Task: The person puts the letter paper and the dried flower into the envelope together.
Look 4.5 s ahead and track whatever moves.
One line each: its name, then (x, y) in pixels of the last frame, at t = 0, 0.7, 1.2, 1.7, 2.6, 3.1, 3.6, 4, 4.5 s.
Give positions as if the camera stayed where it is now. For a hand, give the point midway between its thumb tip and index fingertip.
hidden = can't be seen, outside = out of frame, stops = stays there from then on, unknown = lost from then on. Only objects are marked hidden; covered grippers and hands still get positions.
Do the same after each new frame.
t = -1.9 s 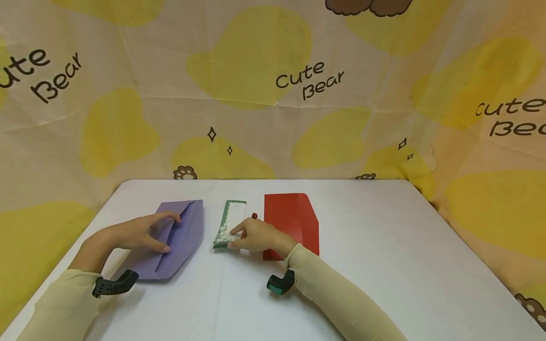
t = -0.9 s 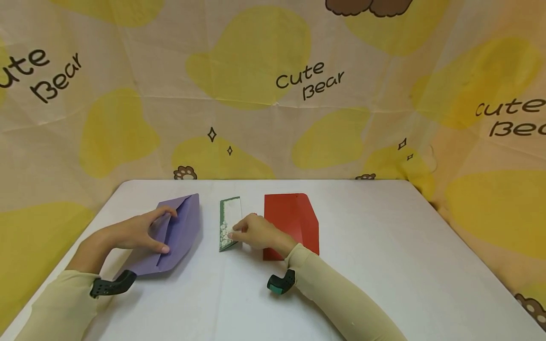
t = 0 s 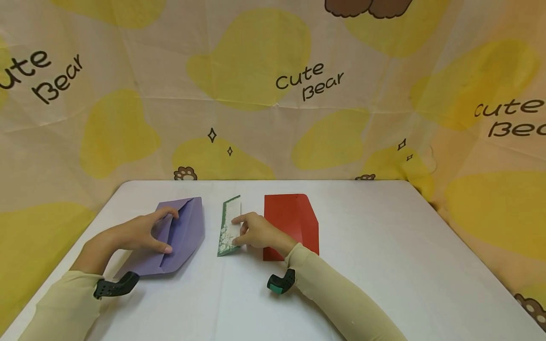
green and white folded letter paper: (229, 225) (228, 227) (229, 226) (230, 222) (226, 212) (218, 217) (209, 222) (200, 227) (197, 228)
right hand: (229, 233) (227, 232) (228, 232) (230, 227) (228, 218) (220, 223) (212, 228) (203, 233) (200, 234)

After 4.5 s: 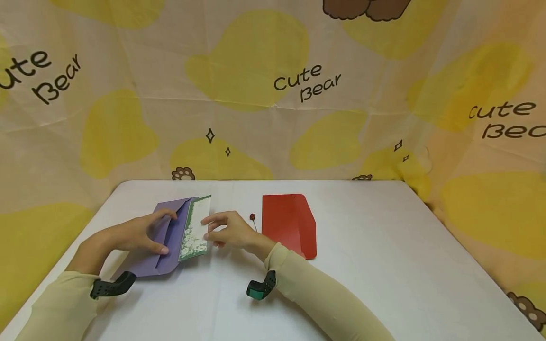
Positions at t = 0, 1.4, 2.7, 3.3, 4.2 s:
green and white folded letter paper: (195, 227) (186, 232) (180, 235) (178, 233) (177, 230)
right hand: (199, 233) (187, 236) (181, 241) (179, 240) (175, 236)

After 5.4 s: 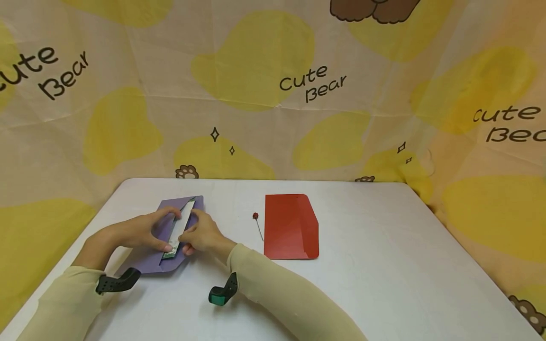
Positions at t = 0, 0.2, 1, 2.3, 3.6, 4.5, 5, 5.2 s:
right hand: (180, 225) (177, 224) (172, 228) (185, 230) (215, 224) (238, 199) (245, 203) (247, 206)

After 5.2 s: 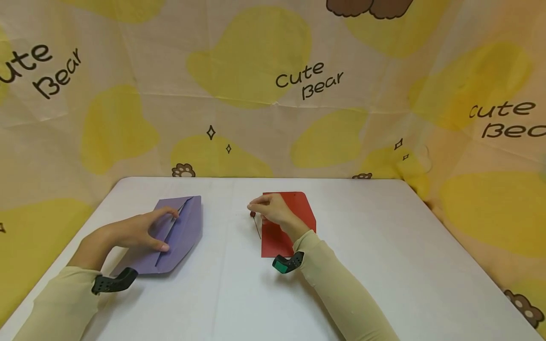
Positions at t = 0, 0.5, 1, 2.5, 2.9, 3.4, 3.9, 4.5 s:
dried red flower: (255, 221) (255, 221) (255, 221) (249, 223) (249, 223) (249, 216) (248, 209) (248, 208)
right hand: (245, 207) (249, 215) (251, 221) (248, 229) (248, 229) (249, 222) (247, 216) (244, 213)

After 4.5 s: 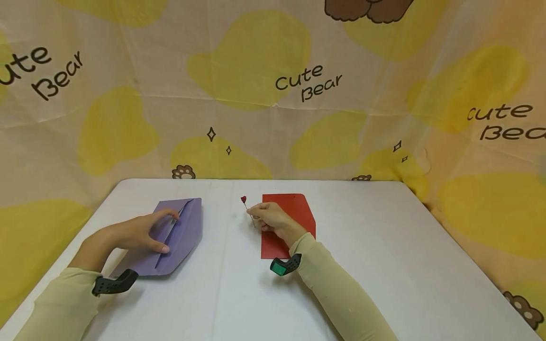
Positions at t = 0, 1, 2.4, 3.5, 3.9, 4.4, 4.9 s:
dried red flower: (247, 208) (237, 211) (190, 214) (183, 220) (182, 221) stops
right hand: (244, 214) (234, 219) (182, 222) (177, 227) (175, 228) stops

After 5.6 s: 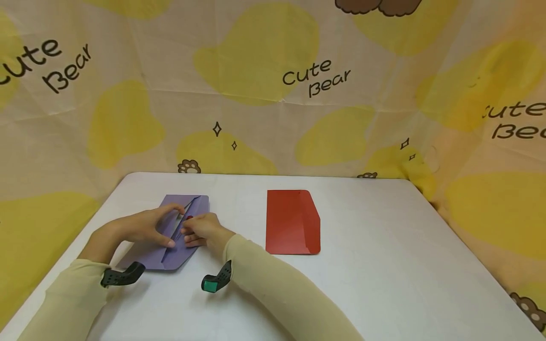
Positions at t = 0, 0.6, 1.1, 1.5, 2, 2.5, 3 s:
right hand: (179, 226) (190, 217) (198, 212) (202, 211) (206, 209) (210, 208) (220, 206)

